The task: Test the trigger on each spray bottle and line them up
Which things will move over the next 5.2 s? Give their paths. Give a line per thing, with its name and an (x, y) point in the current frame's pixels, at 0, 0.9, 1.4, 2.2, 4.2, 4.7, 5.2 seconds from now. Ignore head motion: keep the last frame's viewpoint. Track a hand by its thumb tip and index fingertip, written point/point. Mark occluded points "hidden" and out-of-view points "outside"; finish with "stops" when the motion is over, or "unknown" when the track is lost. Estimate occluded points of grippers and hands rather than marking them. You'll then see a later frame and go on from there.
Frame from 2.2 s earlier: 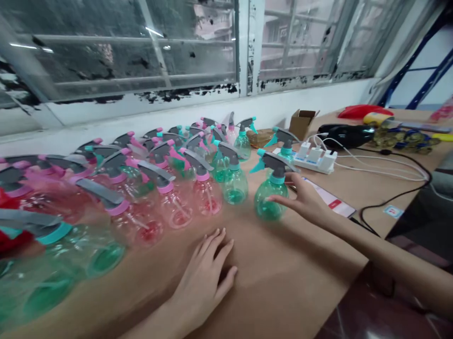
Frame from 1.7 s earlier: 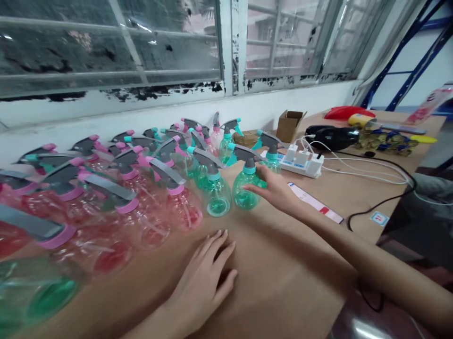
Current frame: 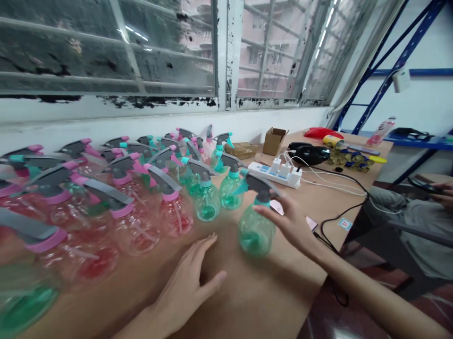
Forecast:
green spray bottle with grey and teal trigger: (257, 223) outside outside hidden hidden outside hidden
left hand: (218, 271)/(217, 240) outside/(126, 337) outside outside outside stops
right hand: (255, 209)/(257, 198) outside outside unknown

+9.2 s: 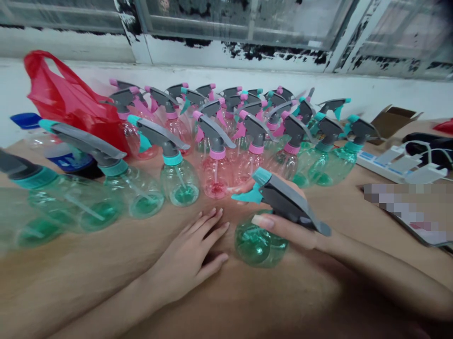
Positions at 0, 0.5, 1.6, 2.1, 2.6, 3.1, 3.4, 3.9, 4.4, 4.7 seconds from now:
green spray bottle with grey and teal trigger: (263, 233) hidden (387, 184) (373, 160) (362, 150) (361, 150) (364, 154) stops
smartphone with lit screen: (405, 214) (405, 214) (405, 214) (405, 214) (405, 214) (405, 214) (405, 214) (402, 199) (406, 209) (415, 204)
left hand: (225, 254)/(230, 219) (225, 254)/(227, 225) (338, 225)/(337, 206) (341, 220)/(338, 204) (341, 219)/(340, 205) (342, 219)/(341, 206) (339, 220)/(338, 205) (337, 218)/(339, 203) (337, 217)/(340, 202) (330, 226)/(336, 208)

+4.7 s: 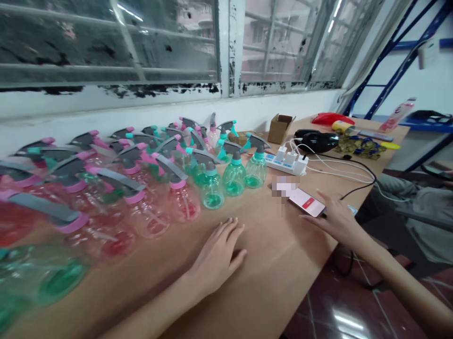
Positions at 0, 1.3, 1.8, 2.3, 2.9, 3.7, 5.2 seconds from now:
green spray bottle with grey and teal trigger: hidden hidden hidden outside (87, 324) (84, 317) (80, 320)
smartphone with lit screen: (300, 198) hidden hidden (246, 217) stops

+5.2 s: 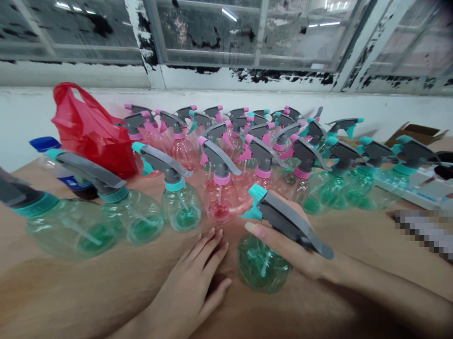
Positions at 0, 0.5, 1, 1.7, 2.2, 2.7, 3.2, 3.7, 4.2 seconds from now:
right hand: (248, 229)/(245, 219) (247, 228)/(247, 217) (247, 229)/(249, 220) (243, 227)/(256, 228) (250, 231)/(240, 210) (249, 229)/(247, 216) (244, 229)/(259, 229) (250, 227)/(242, 213) (249, 228)/(240, 211)

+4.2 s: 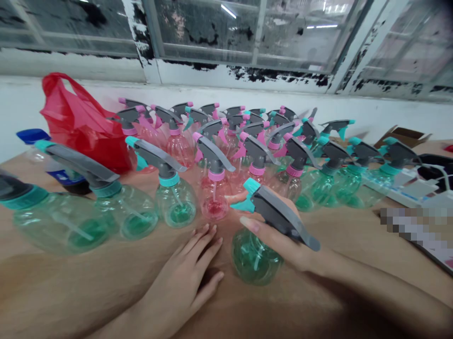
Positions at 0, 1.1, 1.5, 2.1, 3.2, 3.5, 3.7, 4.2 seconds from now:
green spray bottle with grey and teal trigger: (258, 246) (258, 248) (220, 293) outside outside outside stops
green spray bottle with grey and teal trigger: (59, 217) (59, 217) (59, 217) (59, 217) (56, 235) (34, 268) (15, 321) (184, 286)
left hand: (219, 271)/(222, 241) (218, 274)/(224, 240) outside/(218, 248) outside unknown
right hand: (241, 223)/(233, 206) (243, 226)/(237, 208) (180, 293)/(176, 251) unknown

